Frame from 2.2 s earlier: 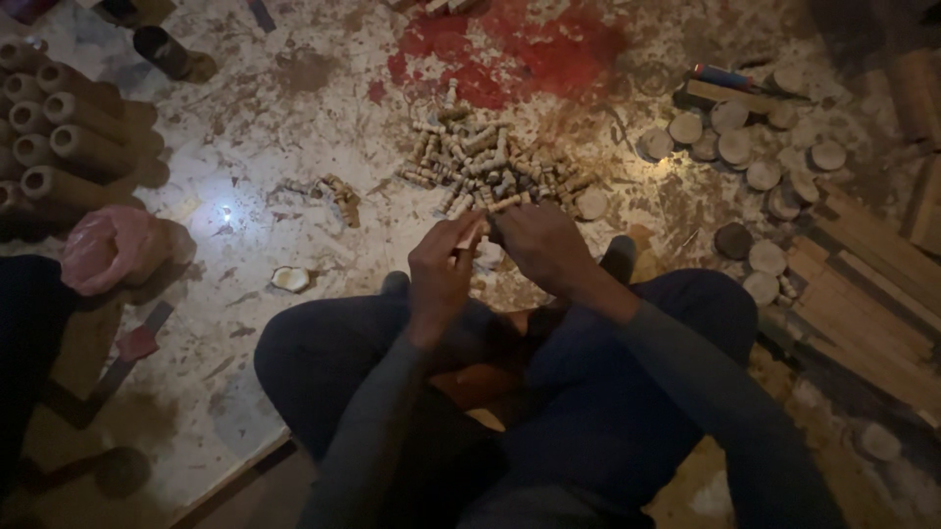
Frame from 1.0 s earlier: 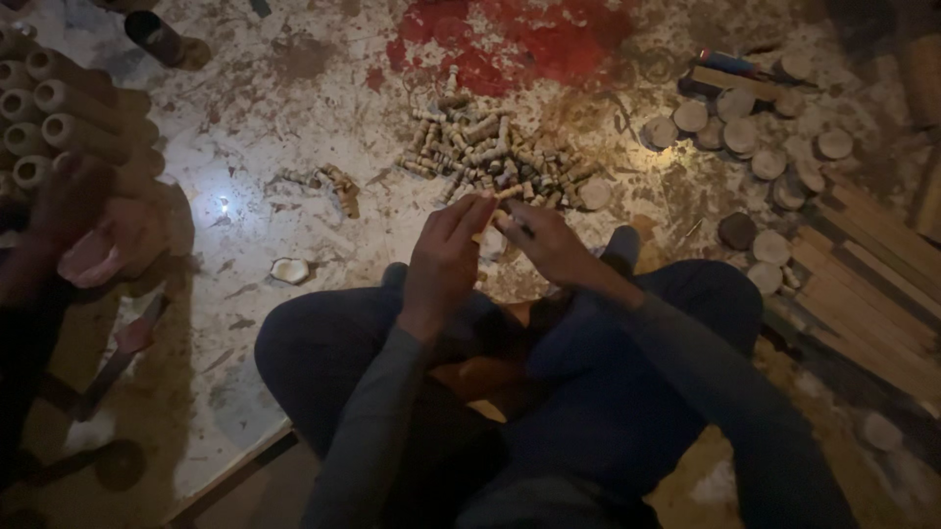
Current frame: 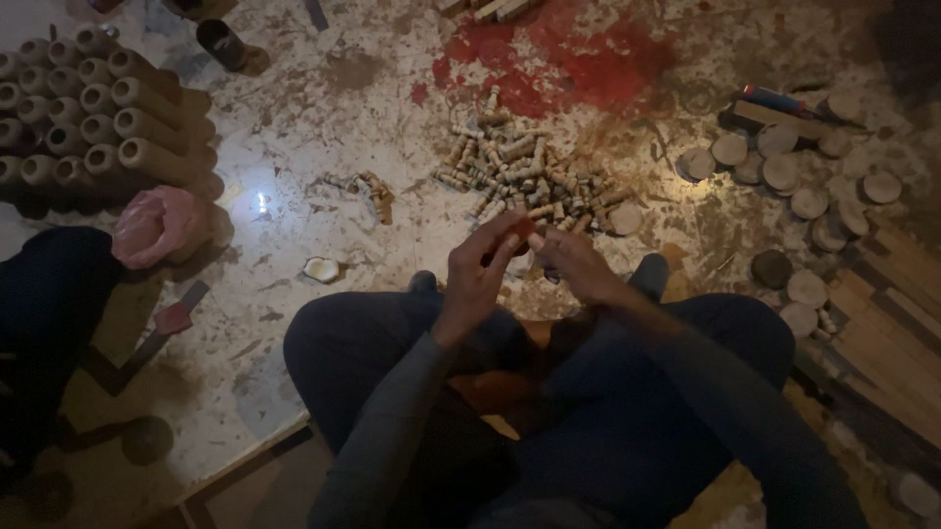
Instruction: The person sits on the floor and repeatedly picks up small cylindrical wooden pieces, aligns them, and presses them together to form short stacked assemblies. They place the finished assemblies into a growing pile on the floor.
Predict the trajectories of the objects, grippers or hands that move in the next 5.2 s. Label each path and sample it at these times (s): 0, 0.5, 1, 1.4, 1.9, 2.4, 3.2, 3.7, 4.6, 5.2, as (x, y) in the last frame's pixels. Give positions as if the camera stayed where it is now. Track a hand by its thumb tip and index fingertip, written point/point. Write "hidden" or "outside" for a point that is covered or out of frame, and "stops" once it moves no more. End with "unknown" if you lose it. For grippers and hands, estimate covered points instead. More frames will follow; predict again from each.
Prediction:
folded red sandpaper: (522, 231) (512, 234) (517, 233) (516, 231) (498, 225) (499, 238) (510, 230) (497, 228) (469, 219) (488, 230)
small turned wooden piece: (535, 241) (528, 244) (524, 248) (525, 247) (514, 237) (513, 242) (524, 241) (512, 238) (523, 235) (523, 235)
left hand: (515, 238)/(518, 208) (504, 231)/(515, 215) (510, 240)/(516, 213) (509, 241)/(505, 214) (492, 229)/(498, 212) (498, 229)/(513, 222) (502, 236)/(498, 211) (491, 230)/(495, 210) (446, 216)/(474, 206) (504, 240)/(496, 206)
right hand: (536, 237)/(525, 248) (529, 254)/(531, 238) (523, 260)/(527, 244) (521, 259)/(514, 245) (517, 247)/(523, 231) (522, 262)/(525, 248) (521, 241)/(511, 244) (514, 257)/(516, 236) (525, 245)/(523, 228) (523, 250)/(531, 239)

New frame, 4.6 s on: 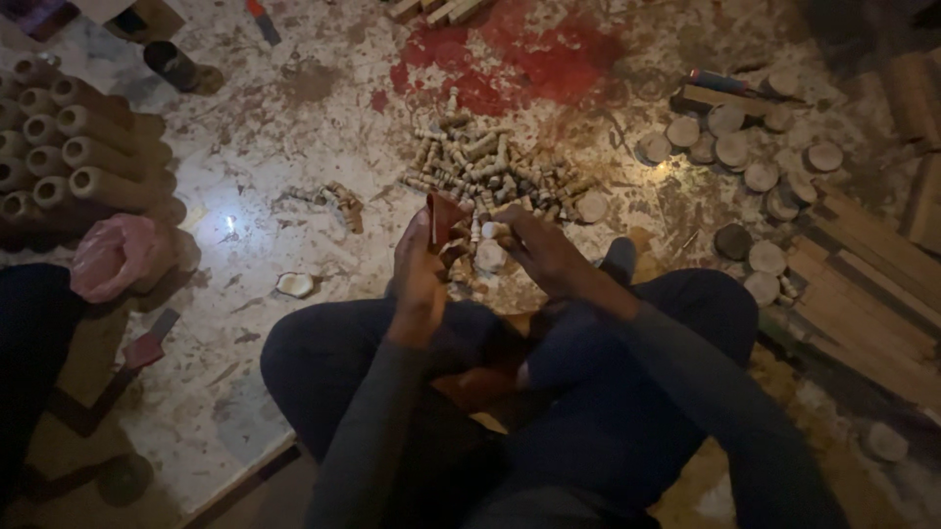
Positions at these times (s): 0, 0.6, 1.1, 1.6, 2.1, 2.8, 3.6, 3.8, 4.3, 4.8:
folded red sandpaper: (441, 219) (461, 227) (500, 230) (498, 235) (507, 232) (492, 246) (467, 231) (487, 232) (487, 239) (477, 239)
small turned wooden piece: (496, 229) (496, 230) (515, 239) (515, 239) (525, 238) (521, 247) (493, 234) (509, 240) (511, 225) (511, 229)
left hand: (419, 218)/(445, 206) (477, 236)/(466, 203) (485, 246)/(499, 213) (489, 251)/(501, 214) (501, 248)/(510, 215) (484, 249)/(498, 226) (462, 237)/(470, 207) (472, 250)/(486, 210) (480, 255)/(493, 219) (481, 237)/(484, 218)
right hand: (499, 240)/(496, 223) (497, 244)/(504, 233) (514, 234)/(496, 233) (517, 242)/(517, 254) (529, 239)/(515, 233) (539, 230)/(528, 249) (506, 241)/(511, 227) (500, 249)/(505, 236) (514, 225)/(511, 227) (509, 235)/(514, 222)

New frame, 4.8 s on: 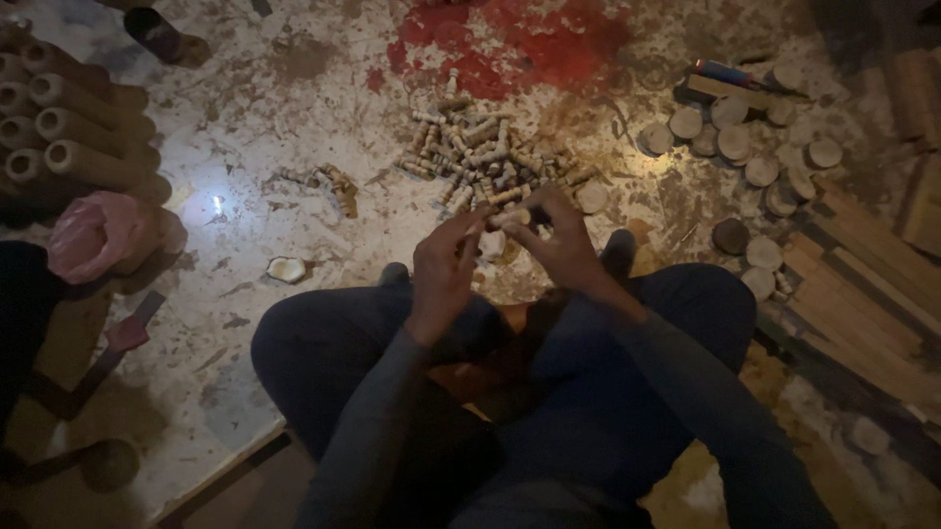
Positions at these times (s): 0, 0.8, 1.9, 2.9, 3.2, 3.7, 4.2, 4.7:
folded red sandpaper: (476, 228) (481, 228) (482, 235) (461, 226) (462, 210) (460, 217) (492, 231) (503, 235)
small turned wooden piece: (510, 219) (503, 237) (497, 232) (488, 223) (491, 220) (487, 226) (511, 224) (519, 225)
left hand: (480, 226)/(484, 207) (473, 220)/(470, 203) (484, 228)/(483, 199) (465, 218)/(474, 202) (460, 218)/(465, 189) (463, 214)/(470, 195) (493, 251)/(503, 209) (502, 249)/(508, 221)
right hand: (508, 225)/(513, 212) (498, 239)/(499, 242) (500, 246)/(488, 229) (506, 250)/(499, 241) (503, 240)/(505, 242) (492, 249)/(502, 227) (526, 215)/(510, 234) (533, 210)/(530, 235)

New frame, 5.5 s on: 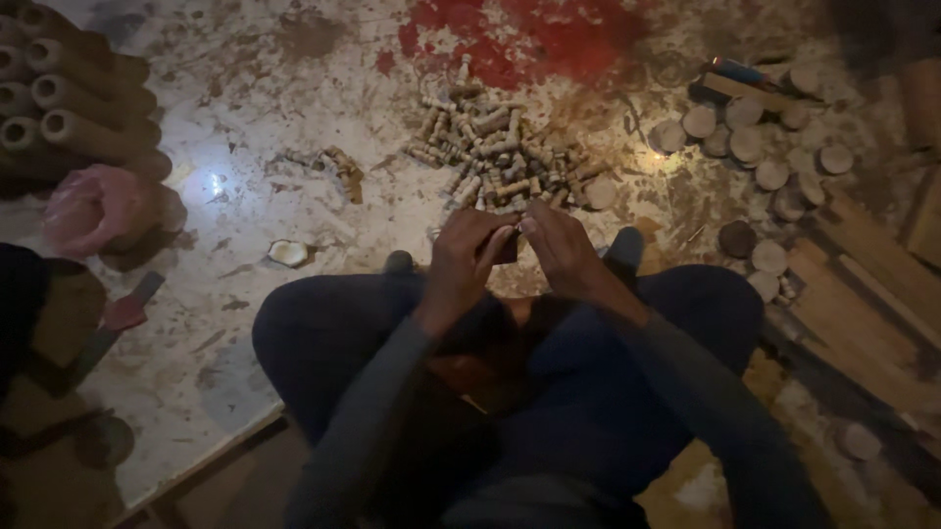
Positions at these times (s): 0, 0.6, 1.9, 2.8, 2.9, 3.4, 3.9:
left hand: (508, 230)/(510, 217) (502, 243)/(515, 216) (500, 260)/(515, 230) (509, 249)/(514, 225) (509, 244)/(511, 220) (499, 252)/(506, 222) (501, 254)/(511, 224)

